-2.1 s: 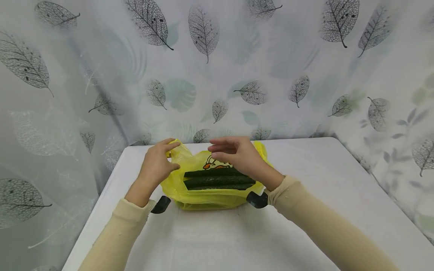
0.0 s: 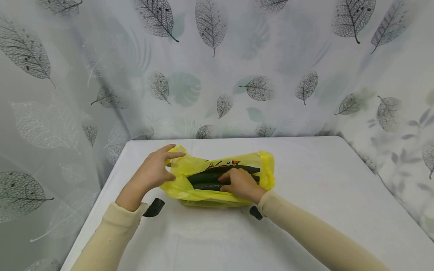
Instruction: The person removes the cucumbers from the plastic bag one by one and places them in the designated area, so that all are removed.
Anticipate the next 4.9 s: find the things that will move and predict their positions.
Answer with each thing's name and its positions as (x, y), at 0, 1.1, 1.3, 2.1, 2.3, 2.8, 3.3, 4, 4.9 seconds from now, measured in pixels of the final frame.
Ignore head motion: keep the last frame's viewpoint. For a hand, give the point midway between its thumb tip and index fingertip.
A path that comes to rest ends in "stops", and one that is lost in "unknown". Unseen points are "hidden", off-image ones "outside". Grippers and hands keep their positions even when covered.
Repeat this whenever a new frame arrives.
green cucumber: (221, 187) (220, 190) (221, 191) (221, 180) (220, 177) (216, 166) (243, 129) (321, 84) (291, 128)
right hand: (221, 185) (218, 190) (218, 190) (221, 183) (223, 178) (224, 169) (244, 138) (300, 101) (296, 132)

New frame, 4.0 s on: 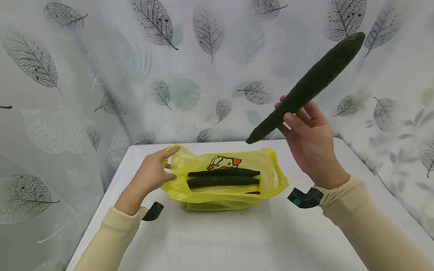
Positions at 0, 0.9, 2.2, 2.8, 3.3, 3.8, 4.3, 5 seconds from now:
green cucumber: (307, 87) (285, 129) (312, 168) (315, 172) (315, 174) stops
right hand: (290, 104) (292, 134) (309, 169) (313, 173) (313, 174) (314, 173) (304, 149) (253, 139)

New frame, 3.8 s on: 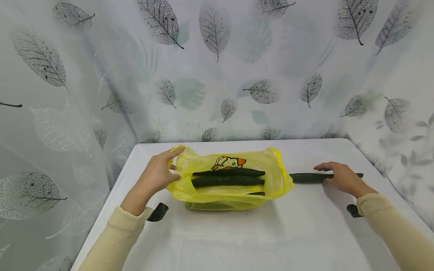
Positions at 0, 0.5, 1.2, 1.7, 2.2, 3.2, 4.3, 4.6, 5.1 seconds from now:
right hand: (321, 175) (311, 150) (259, 140) (234, 134) (221, 162) (223, 192) (224, 202) (224, 201) (224, 196)

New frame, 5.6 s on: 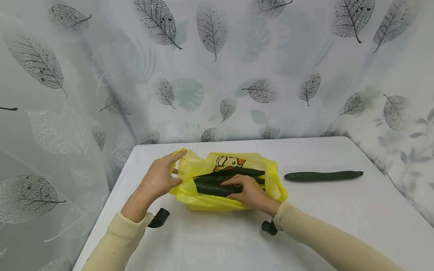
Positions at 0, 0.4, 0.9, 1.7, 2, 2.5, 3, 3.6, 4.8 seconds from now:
green cucumber: (230, 191) (231, 188) (230, 184) (225, 171) (226, 152) (252, 117) (261, 118) (285, 131) (316, 175)
right hand: (225, 191) (228, 189) (230, 186) (230, 175) (235, 162) (254, 131) (270, 129) (290, 138) (312, 176)

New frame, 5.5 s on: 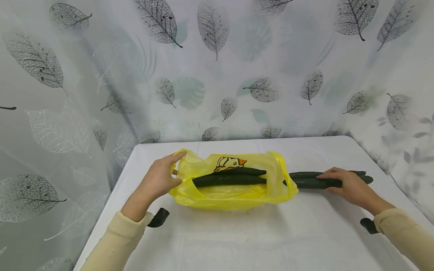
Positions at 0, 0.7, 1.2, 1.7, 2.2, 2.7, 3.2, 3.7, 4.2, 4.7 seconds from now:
right hand: (324, 185) (323, 188) (323, 188) (318, 175) (296, 166) (261, 161) (237, 143) (224, 138) (211, 164) (210, 177)

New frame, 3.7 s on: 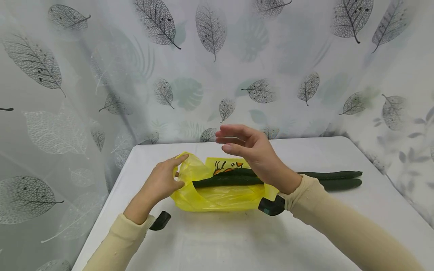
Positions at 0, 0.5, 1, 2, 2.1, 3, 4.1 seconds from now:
green cucumber: (229, 181) (229, 181) (229, 181) (228, 180) (228, 180) (229, 184) (230, 189)
right hand: (223, 138) (210, 165) (209, 177) (221, 182) (221, 183) (222, 185) (225, 189)

